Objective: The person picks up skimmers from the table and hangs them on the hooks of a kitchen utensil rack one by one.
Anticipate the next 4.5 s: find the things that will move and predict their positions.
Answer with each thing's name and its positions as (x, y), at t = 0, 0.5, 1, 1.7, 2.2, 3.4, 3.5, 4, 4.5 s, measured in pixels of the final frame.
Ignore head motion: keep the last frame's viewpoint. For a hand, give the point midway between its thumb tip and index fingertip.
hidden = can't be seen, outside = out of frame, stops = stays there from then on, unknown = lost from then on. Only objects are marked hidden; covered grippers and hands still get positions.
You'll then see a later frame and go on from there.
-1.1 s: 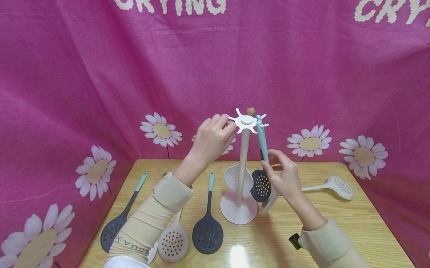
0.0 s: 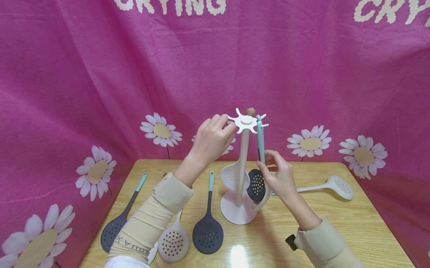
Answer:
right hand: (261, 158) (260, 158) (271, 152) (283, 160) (290, 172) (293, 188) (293, 189) stops

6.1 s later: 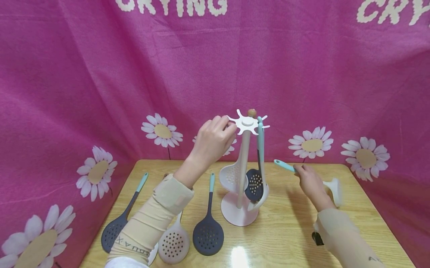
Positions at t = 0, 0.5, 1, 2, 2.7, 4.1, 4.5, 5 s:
white skimmer with teal handle: (314, 178) (308, 169) (300, 162) (289, 163) (272, 173) (259, 173) (256, 174) (253, 172)
right hand: (294, 168) (294, 160) (291, 152) (281, 151) (266, 161) (256, 162) (253, 161) (251, 161)

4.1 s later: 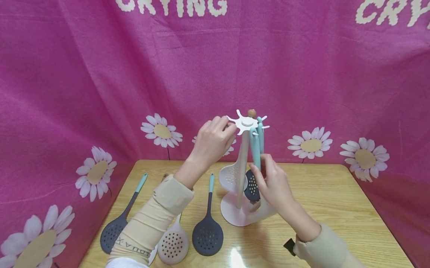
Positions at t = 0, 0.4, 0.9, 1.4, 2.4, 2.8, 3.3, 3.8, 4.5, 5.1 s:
left hand: (233, 130) (234, 130) (234, 130) (234, 130) (234, 130) (233, 130) (231, 130) (216, 135) (210, 166) (213, 182)
right hand: (255, 162) (253, 161) (251, 161) (250, 160) (269, 136) (268, 126) (268, 128) stops

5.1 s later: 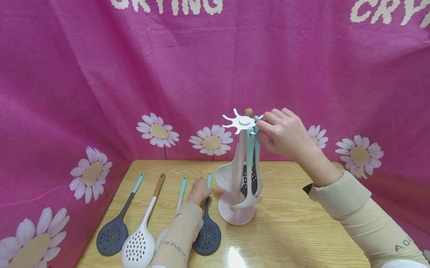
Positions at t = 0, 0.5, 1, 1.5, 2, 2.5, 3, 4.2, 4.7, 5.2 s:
dark gray skimmer with teal handle: (206, 213) (207, 213) (206, 213) (206, 212) (204, 206) (201, 190) (201, 172) (210, 145) (212, 144) (215, 143)

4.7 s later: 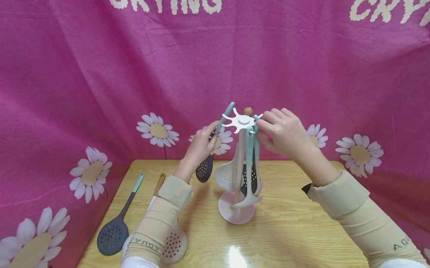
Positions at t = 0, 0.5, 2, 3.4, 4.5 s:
dark gray skimmer with teal handle: (212, 143) (215, 142) (221, 145) stops
left hand: (222, 129) (225, 130) (229, 134) (214, 136) (192, 178)

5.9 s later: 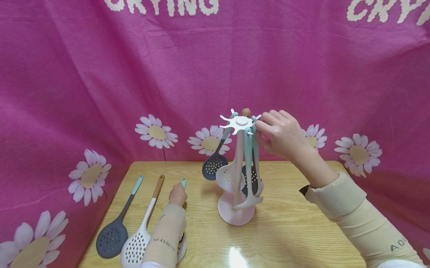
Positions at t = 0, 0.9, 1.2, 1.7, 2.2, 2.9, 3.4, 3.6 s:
white skimmer with teal handle: (178, 218) (180, 215) (182, 207) (184, 187) (184, 166) (191, 155) (196, 155) (201, 157)
left hand: (187, 190) (190, 188) (193, 180) (196, 162) (199, 143) (204, 132) (210, 133) (213, 134)

